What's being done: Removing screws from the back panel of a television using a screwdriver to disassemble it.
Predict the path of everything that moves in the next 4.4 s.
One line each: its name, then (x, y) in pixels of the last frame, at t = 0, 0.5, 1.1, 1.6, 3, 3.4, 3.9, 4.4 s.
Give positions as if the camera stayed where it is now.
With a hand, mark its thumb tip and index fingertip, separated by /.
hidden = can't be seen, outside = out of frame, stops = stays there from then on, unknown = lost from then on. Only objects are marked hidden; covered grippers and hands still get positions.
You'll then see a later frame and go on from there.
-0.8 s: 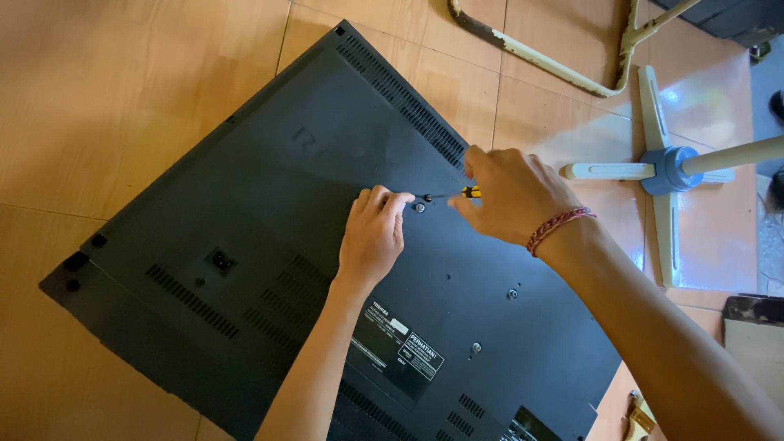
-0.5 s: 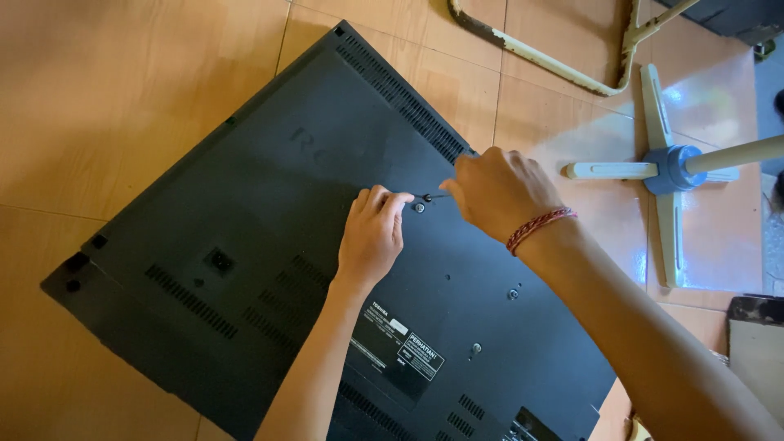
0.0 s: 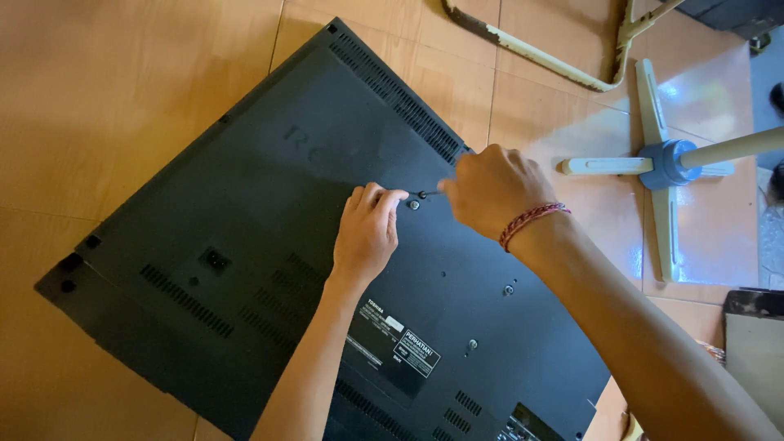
yellow and black screwdriver: (439, 192) (442, 188) (444, 192) (458, 195) (434, 195) (432, 191) (444, 189) (441, 188)
right hand: (455, 185)/(476, 194) (459, 175)/(476, 186) (460, 186)/(478, 189) (464, 200)/(477, 195) (477, 196)/(469, 192) (470, 193)/(456, 189) (469, 191)/(472, 184) (453, 180)/(469, 177)

